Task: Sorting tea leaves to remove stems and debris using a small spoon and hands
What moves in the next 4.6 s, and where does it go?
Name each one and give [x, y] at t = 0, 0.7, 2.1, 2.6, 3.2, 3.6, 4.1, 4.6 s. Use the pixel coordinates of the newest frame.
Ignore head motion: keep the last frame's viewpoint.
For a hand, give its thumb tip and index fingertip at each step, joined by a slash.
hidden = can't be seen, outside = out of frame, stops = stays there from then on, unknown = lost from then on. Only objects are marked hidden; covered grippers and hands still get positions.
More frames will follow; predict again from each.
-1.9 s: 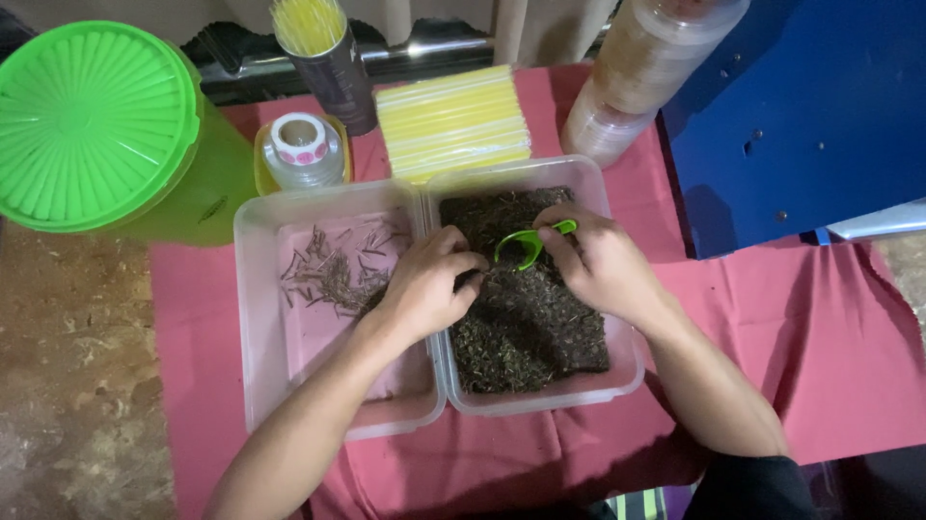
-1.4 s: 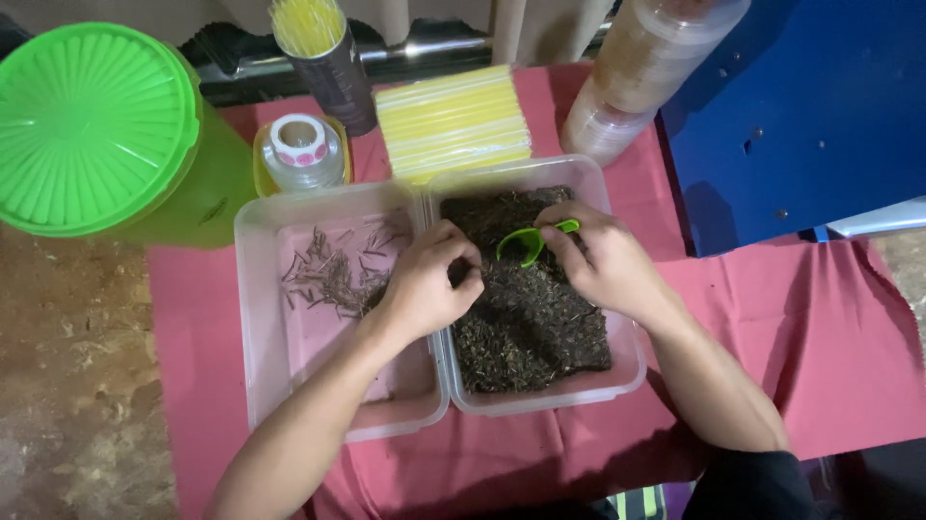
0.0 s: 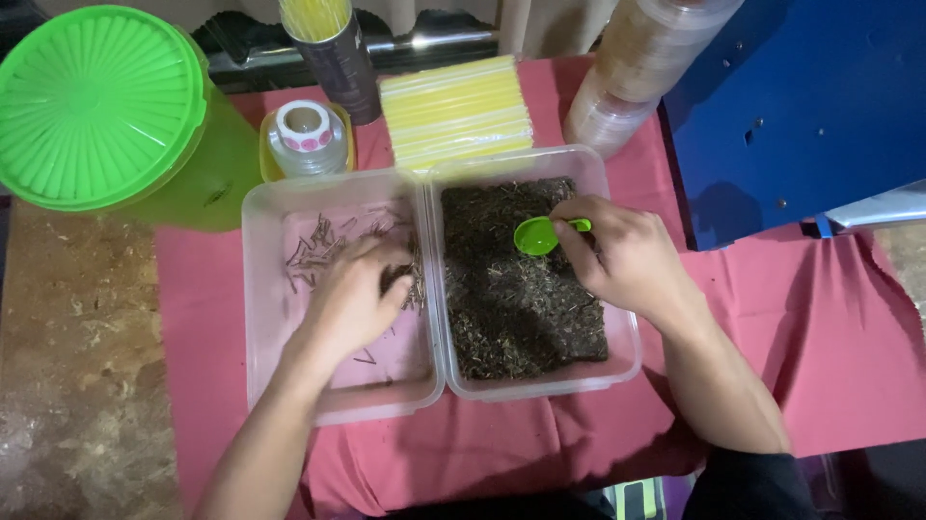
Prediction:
small green plastic spoon: [546, 234] [566, 228] [580, 189] [565, 209] [559, 220] [560, 215] [578, 217] [567, 245]
left hand: [402, 281]/[410, 264] [470, 232]/[473, 230] stops
right hand: [554, 226]/[550, 214] [569, 224]/[566, 213] [591, 198]/[586, 191] [573, 196]/[571, 189] [573, 203]/[565, 203] [578, 199]/[570, 199] [588, 208]/[594, 214] [573, 218]/[583, 229]

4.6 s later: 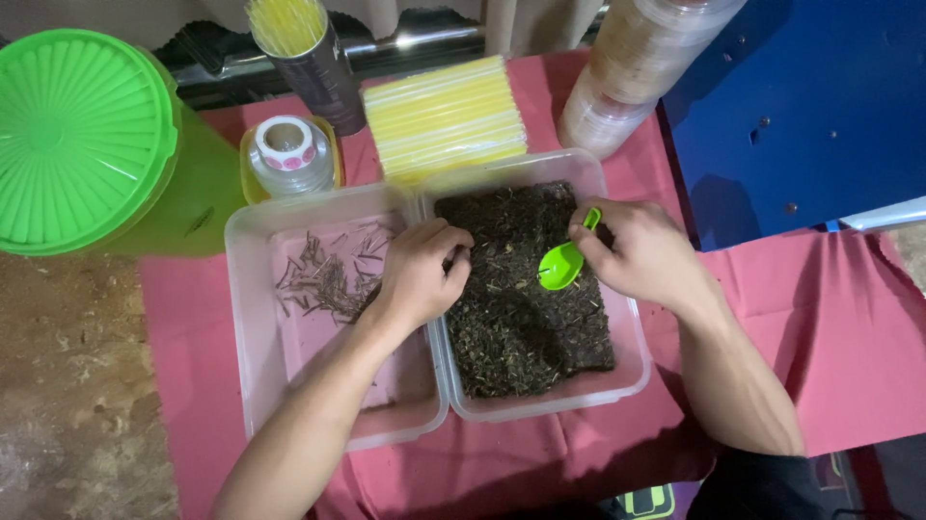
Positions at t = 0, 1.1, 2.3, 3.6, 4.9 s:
small green plastic spoon: [567, 257] [546, 257] [549, 253] [535, 244] [553, 255]
left hand: [465, 246]/[472, 246] [465, 246]/[470, 247] [476, 266]/[473, 263] [508, 282]/[480, 291] [395, 315]/[375, 334]
right hand: [572, 229]/[583, 240] [556, 230]/[551, 232] [562, 228]/[554, 230] [557, 218]/[545, 220] [564, 241]/[561, 238]

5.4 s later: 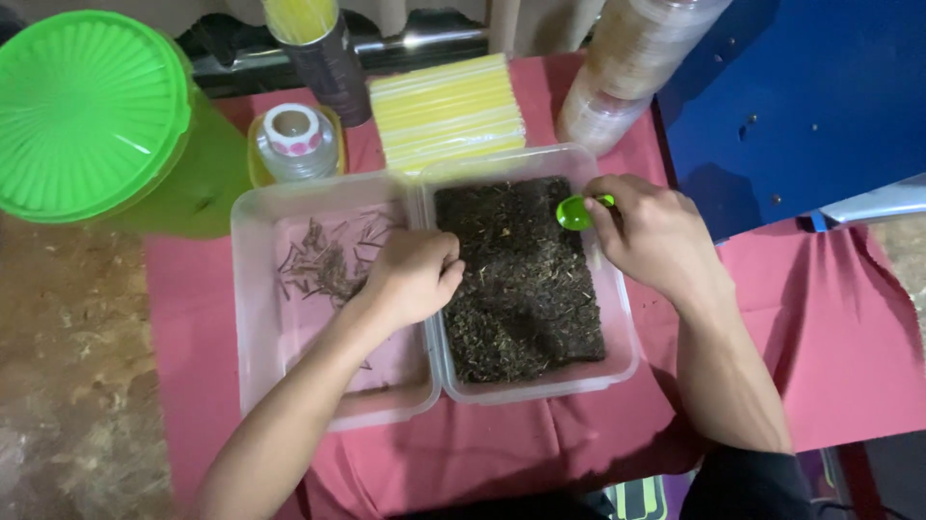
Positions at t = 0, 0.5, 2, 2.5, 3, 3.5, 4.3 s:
small green plastic spoon: [579, 211] [563, 196] [547, 233] [543, 232] [549, 245] [592, 231] [584, 238]
left hand: [463, 264]/[443, 272] [459, 253]/[441, 263] [458, 255]/[448, 261] [459, 260]/[458, 256] [499, 291]/[498, 291] [496, 278]/[496, 282] [468, 244]/[471, 235]
right hand: [591, 207]/[588, 195] [577, 189]/[566, 182] [566, 211]/[554, 216] [560, 220]/[554, 216] [560, 230]/[557, 225] [604, 214]/[608, 212] [590, 216]/[594, 217]

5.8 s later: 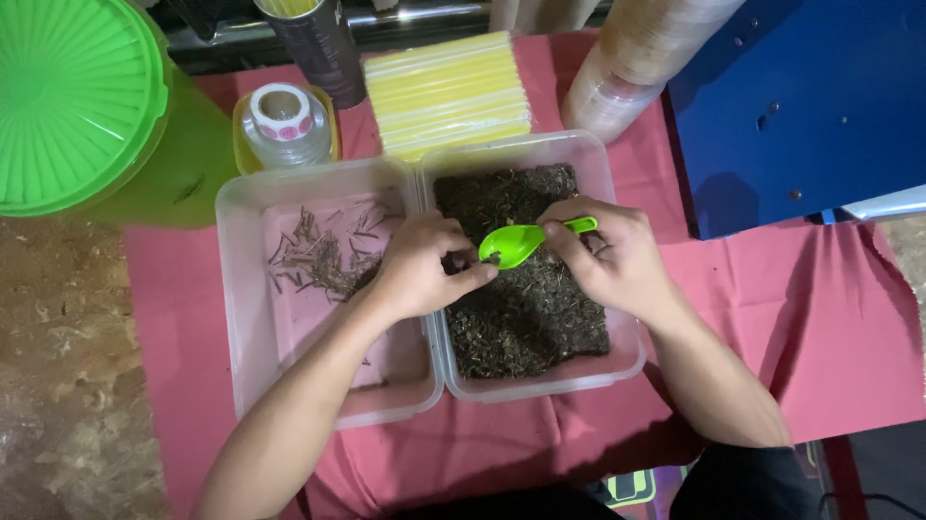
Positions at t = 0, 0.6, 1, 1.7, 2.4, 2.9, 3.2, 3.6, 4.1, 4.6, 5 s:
small green plastic spoon: [525, 240] [553, 233] [555, 236] [564, 228] [582, 200] [558, 212] [571, 195] [571, 202] [546, 238] [580, 214] [583, 225]
left hand: [493, 270]/[468, 268] [477, 274]/[482, 258] [500, 298]/[498, 287] [479, 254]/[482, 254] [460, 270]/[456, 271] [470, 248]/[471, 246] [469, 248]/[468, 246] [470, 248]/[469, 255] [470, 248]/[471, 246] stops
right hand: [547, 225]/[536, 228] [566, 220]/[563, 215] [563, 224]/[562, 223] [578, 226]/[569, 227] [591, 205]/[585, 188] [560, 222]/[550, 213] [582, 207]/[572, 195] [582, 202]/[578, 205] [555, 238]/[549, 244] [590, 215]/[582, 212] [582, 234]/[593, 241]

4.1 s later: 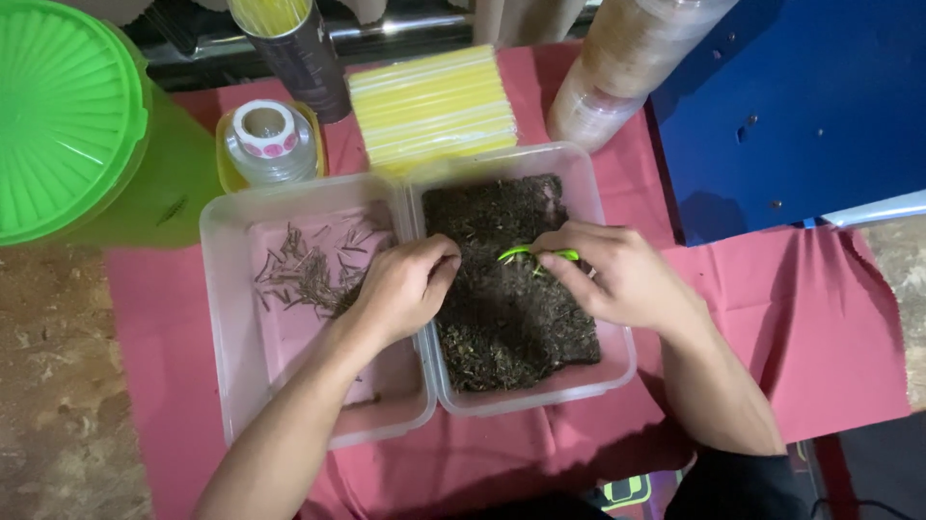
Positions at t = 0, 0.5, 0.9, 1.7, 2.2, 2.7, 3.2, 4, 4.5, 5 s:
small green plastic spoon: [532, 253] [566, 228] [570, 236] [536, 230] [577, 262] [545, 249] [537, 219] [530, 245] [526, 257] [529, 264]
left hand: [458, 261]/[460, 259] [458, 261]/[462, 256] [459, 267]/[462, 262] [456, 264]/[463, 263] [457, 270]/[463, 264] [457, 271]/[461, 263] [455, 271]/[462, 260] [463, 272]/[463, 248] [494, 277]/[492, 251] [492, 273]/[492, 262]
right hand: [541, 253]/[536, 258] [575, 229]/[567, 226] [569, 245]/[580, 251] [559, 251]/[548, 229] [578, 242]/[586, 248] [559, 234]/[547, 235] [560, 238]/[550, 223] [544, 237]/[537, 227] [540, 243]/[531, 235] [538, 254]/[534, 245]

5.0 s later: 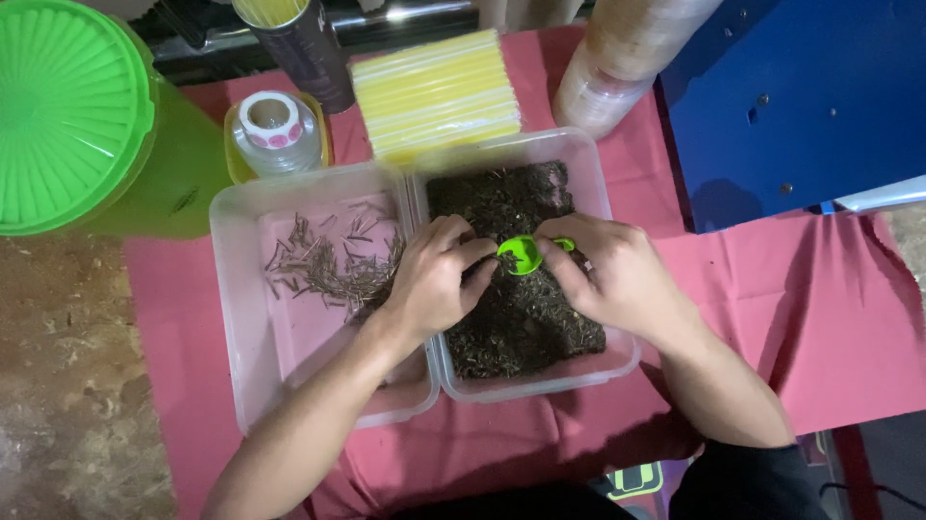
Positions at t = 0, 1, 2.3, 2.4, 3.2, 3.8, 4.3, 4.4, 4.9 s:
small green plastic spoon: [528, 253] [534, 235] [537, 233] [538, 236] [507, 254] [523, 200] [558, 190] [554, 199] [528, 256]
left hand: [494, 262]/[494, 251] [481, 255]/[483, 256] [330, 282]/[339, 286] [329, 291]/[334, 290] [446, 228]/[450, 227] [447, 237]/[447, 234] stops
right hand: [537, 243]/[533, 233] [550, 246]/[541, 232] [570, 225]/[557, 220] [566, 230]/[554, 224] [520, 227]/[514, 222] [526, 209]/[522, 197] [560, 197]/[561, 189] [548, 215]/[544, 212] [536, 260]/[533, 260]

